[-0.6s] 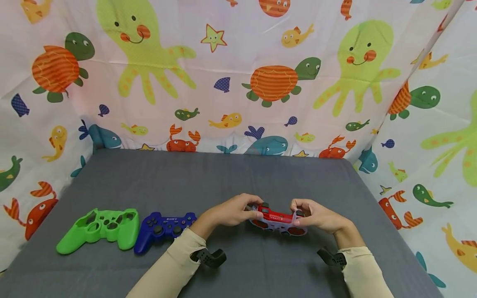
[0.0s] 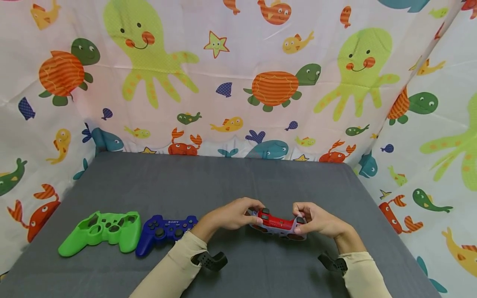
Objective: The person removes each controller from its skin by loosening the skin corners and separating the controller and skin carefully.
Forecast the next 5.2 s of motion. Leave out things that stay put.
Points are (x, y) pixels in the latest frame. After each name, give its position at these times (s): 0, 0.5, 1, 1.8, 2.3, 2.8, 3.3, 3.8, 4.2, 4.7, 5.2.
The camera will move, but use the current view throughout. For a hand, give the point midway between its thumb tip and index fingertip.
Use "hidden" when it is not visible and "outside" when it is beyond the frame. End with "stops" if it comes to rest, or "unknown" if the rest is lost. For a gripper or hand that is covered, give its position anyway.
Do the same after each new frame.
red game controller: (278, 223) (278, 220) (277, 214) (279, 211) (278, 210) (278, 208) (278, 209) (278, 205) (276, 203) stops
lavender silicone controller skin: (277, 231) (278, 227) (278, 219) (279, 216) (278, 215) (278, 212) (278, 213) (278, 209) (277, 207) stops
left hand: (266, 216) (266, 212) (264, 207) (264, 204) (264, 203) (264, 199) (264, 200) (263, 196) (261, 198) (260, 198) (261, 203)
right hand: (300, 222) (302, 221) (302, 212) (301, 209) (301, 210) (302, 211) (303, 207) (301, 201) (298, 197) (296, 200) (290, 205)

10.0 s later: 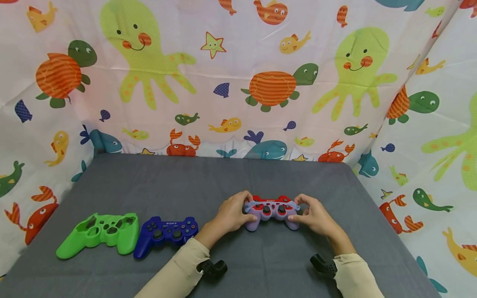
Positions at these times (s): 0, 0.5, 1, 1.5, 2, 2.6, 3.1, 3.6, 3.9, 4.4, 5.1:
left hand: (257, 210) (257, 209) (260, 207) (265, 208) (264, 210) (265, 208) (266, 214) (263, 215) stops
right hand: (292, 212) (292, 212) (290, 208) (288, 212) (287, 213) (285, 212) (285, 211) (285, 211) (285, 208) (280, 209) (281, 209)

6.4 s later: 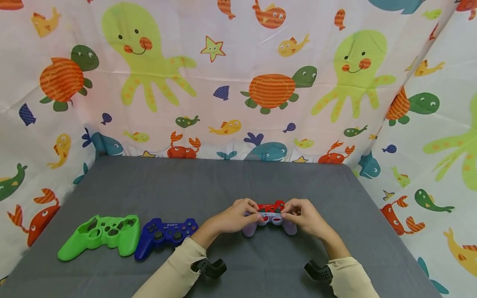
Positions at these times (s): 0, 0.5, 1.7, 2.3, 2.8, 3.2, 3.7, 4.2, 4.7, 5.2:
red game controller: (269, 209) (270, 209) (269, 200) stops
lavender silicone controller skin: (270, 218) (270, 216) (270, 206) stops
left hand: (263, 217) (257, 218) (254, 211) (255, 206) (255, 211) stops
right hand: (283, 214) (288, 217) (290, 210) (292, 209) (292, 207) (292, 208) (291, 207) (293, 210) stops

